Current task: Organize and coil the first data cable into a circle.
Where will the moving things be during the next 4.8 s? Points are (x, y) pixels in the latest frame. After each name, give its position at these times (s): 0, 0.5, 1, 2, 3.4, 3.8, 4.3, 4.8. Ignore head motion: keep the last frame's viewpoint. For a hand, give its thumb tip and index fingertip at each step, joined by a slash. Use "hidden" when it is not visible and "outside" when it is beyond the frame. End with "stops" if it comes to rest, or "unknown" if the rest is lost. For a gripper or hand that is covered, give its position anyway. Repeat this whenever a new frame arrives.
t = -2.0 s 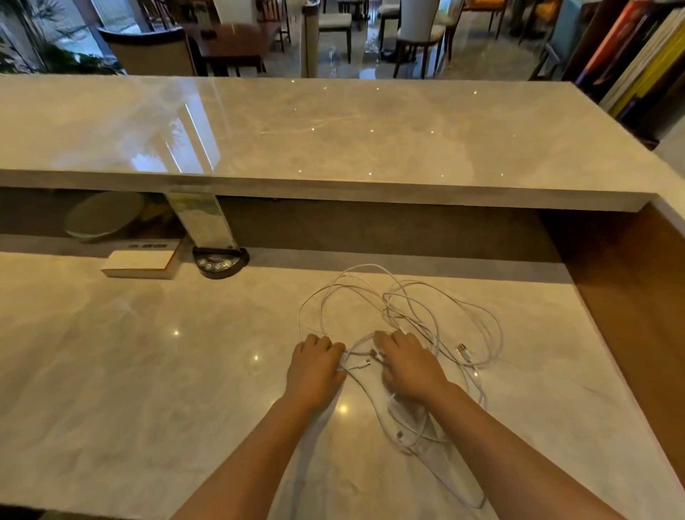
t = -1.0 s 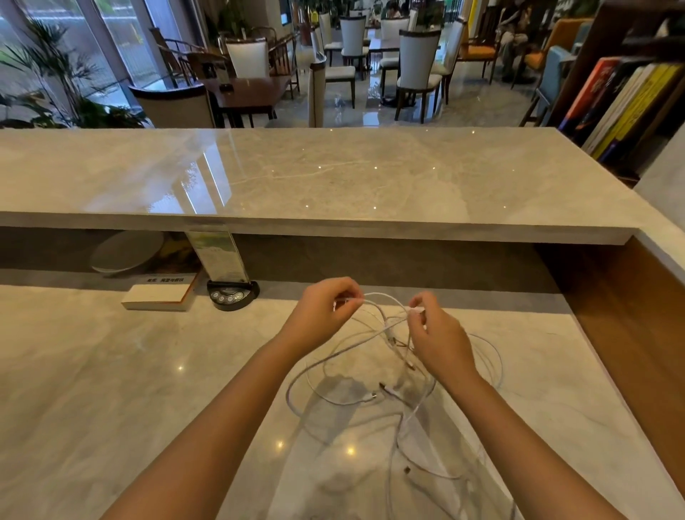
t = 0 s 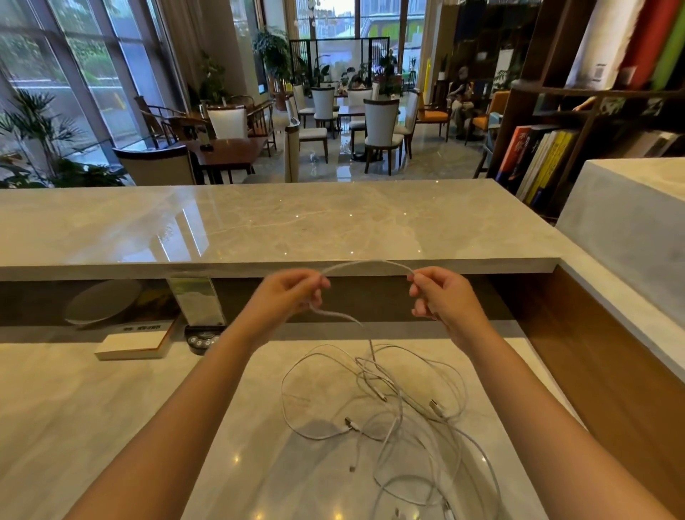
white data cable: (348, 316) (349, 290) (368, 335) (396, 356) (394, 353) (408, 352) (389, 327) (306, 313)
left hand: (317, 276)/(331, 279) (318, 299)/(327, 309) (373, 296)/(386, 296) (387, 307)/(397, 298) (384, 319)/(402, 323) (390, 337)/(406, 330) (369, 296)/(382, 298) (267, 285)/(276, 283)
right hand: (415, 276)/(404, 279) (472, 246)/(465, 256) (400, 335)/(395, 337) (409, 314)/(403, 311) (437, 300)/(436, 289) (436, 303)/(437, 293) (400, 339)/(398, 317) (416, 408)/(413, 413)

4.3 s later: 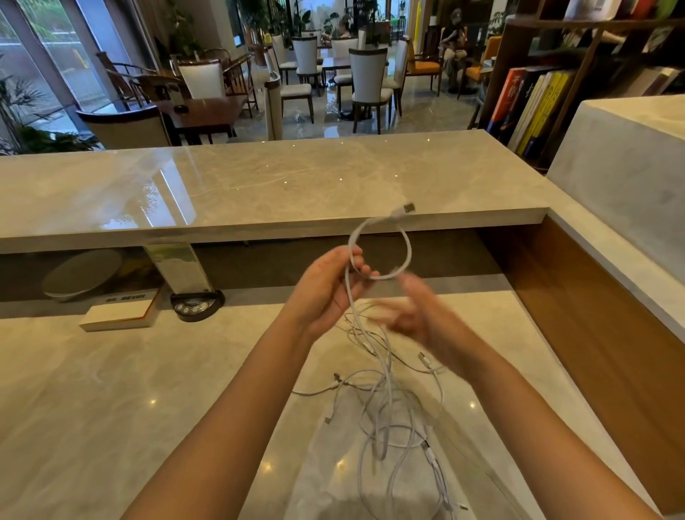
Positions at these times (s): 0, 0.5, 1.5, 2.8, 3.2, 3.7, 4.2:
white data cable: (369, 279) (288, 269) (353, 309) (313, 340) (326, 334) (336, 336) (320, 327)
white data cable: (407, 456) (407, 456) (433, 386) (459, 432) stops
left hand: (352, 251)/(364, 252) (245, 245)/(254, 243) (284, 292)/(295, 288) (282, 308)/(297, 307) (290, 311)/(302, 315) (309, 330)/(314, 335) (308, 318)/(327, 314)
right hand: (384, 293)/(382, 272) (403, 361)/(400, 365) (441, 244)/(443, 225) (360, 372)/(348, 382) (394, 336)/(397, 343) (360, 296)/(384, 295) (317, 331)/(312, 324)

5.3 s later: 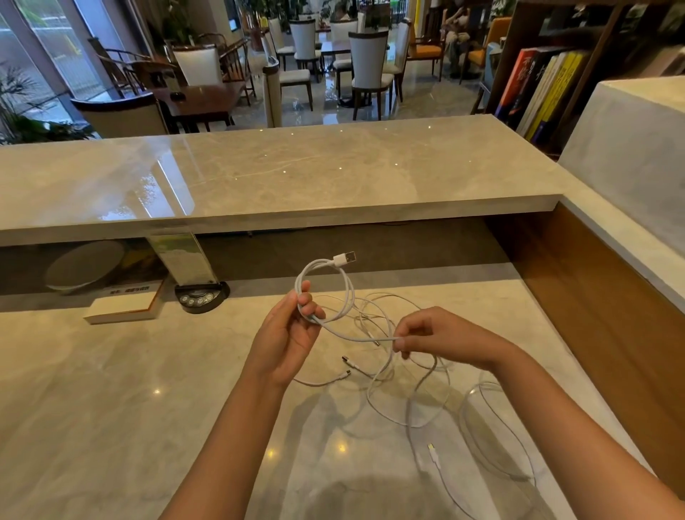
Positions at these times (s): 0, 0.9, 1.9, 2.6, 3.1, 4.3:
white data cable: (332, 300) (367, 329) (365, 317) (377, 323) (379, 328) (403, 331)
left hand: (298, 290)/(311, 282) (347, 323)/(362, 323) (348, 314)/(361, 309) (353, 321)/(367, 313) (355, 324)/(365, 320) (377, 327)/(392, 327)
right hand: (393, 346)/(392, 352) (376, 281)/(376, 296) (373, 345)/(358, 325) (423, 323)/(423, 321) (400, 344)/(387, 337) (436, 308)/(430, 301)

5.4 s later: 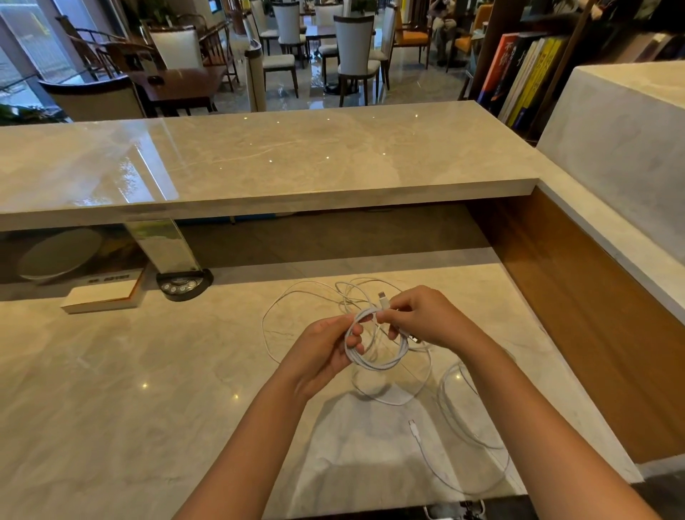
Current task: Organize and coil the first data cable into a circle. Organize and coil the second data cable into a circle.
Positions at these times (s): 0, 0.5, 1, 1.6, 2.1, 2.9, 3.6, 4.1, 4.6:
white data cable: (376, 338) (367, 349) (301, 369) (225, 418) (223, 415) (257, 414) stops
white data cable: (471, 413) (471, 413) (471, 413) (471, 413) (471, 413) (471, 413) (476, 366) (432, 324) (436, 288)
left hand: (354, 318)/(370, 312) (343, 343)/(355, 324) (297, 379)/(288, 352) (225, 427)/(219, 396) (231, 434)/(226, 409) (414, 459)/(421, 453) (393, 350)/(402, 347) (366, 317)/(375, 319) (415, 263)/(427, 265)
right hand: (376, 312)/(383, 330) (382, 322)/(382, 338) (328, 351)/(329, 347) (263, 404)/(266, 404) (263, 401)/(269, 395) (447, 491)/(445, 466) (465, 400)/(459, 391) (462, 332)/(452, 327) (439, 275)/(437, 271)

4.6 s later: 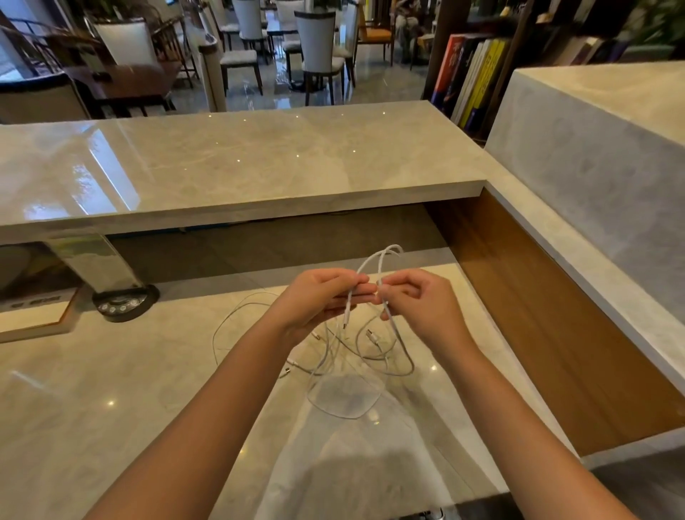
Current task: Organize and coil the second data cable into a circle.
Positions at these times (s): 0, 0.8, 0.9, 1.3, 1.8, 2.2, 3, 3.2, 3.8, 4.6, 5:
white data cable: (380, 300) (355, 319) (356, 311) (354, 318) (325, 319) (316, 320) (347, 364) (359, 357) (358, 364) (338, 356) (341, 358)
left hand: (357, 276)/(370, 277) (317, 276)/(330, 281) (293, 268)/(305, 272) (324, 274)/(342, 281) (267, 281)/(284, 273) (269, 285)/(279, 276) (339, 333)/(350, 326) (332, 329)/(340, 323) (338, 335)/(351, 352) (316, 316)/(333, 310) (322, 323)/(337, 325)
right hand: (380, 287)/(378, 284) (391, 280)/(377, 291) (395, 274)/(377, 286) (367, 267)/(359, 284) (373, 315)/(363, 306) (354, 329)/(345, 323) (341, 317)/(336, 317) (349, 311)/(344, 310) (349, 310)/(368, 288) (345, 336)/(334, 321) (353, 332)/(349, 314)

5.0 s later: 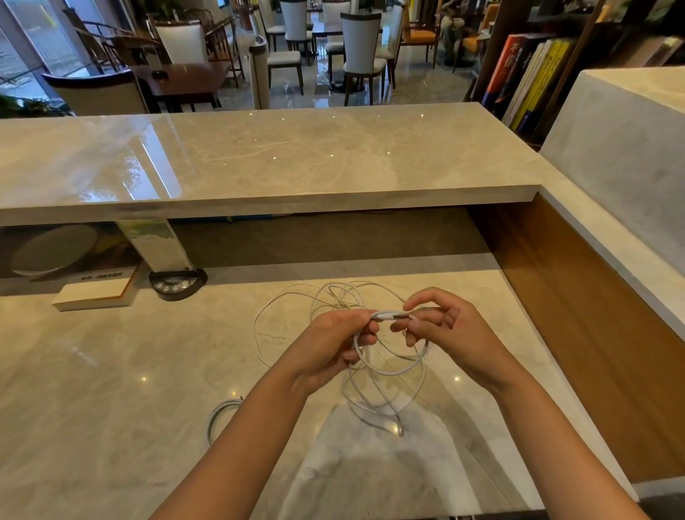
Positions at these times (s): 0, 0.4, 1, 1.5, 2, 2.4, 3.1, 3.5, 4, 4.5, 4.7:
white data cable: (385, 352) (390, 353) (397, 349) (366, 318) (348, 313) (365, 305) (348, 292) (341, 300) (316, 296) (334, 326) (342, 324)
left hand: (370, 315)/(386, 318) (372, 316)/(392, 314) (376, 323)/(397, 329) (340, 283)/(358, 280) (315, 281)/(330, 285) (338, 296)/(353, 303) (336, 286)/(353, 286) (319, 284)/(325, 287) (278, 290)/(278, 287) (298, 302)/(301, 306) (312, 304)/(318, 305)
right hand: (402, 327)/(399, 308) (401, 306)/(399, 305) (416, 297)/(412, 299) (382, 331)/(362, 351) (417, 331)/(421, 343) (382, 257)/(395, 272) (343, 306)/(370, 281) (363, 346)/(366, 353) (417, 251)/(410, 252) (458, 359)/(442, 354) (403, 331)/(382, 319)

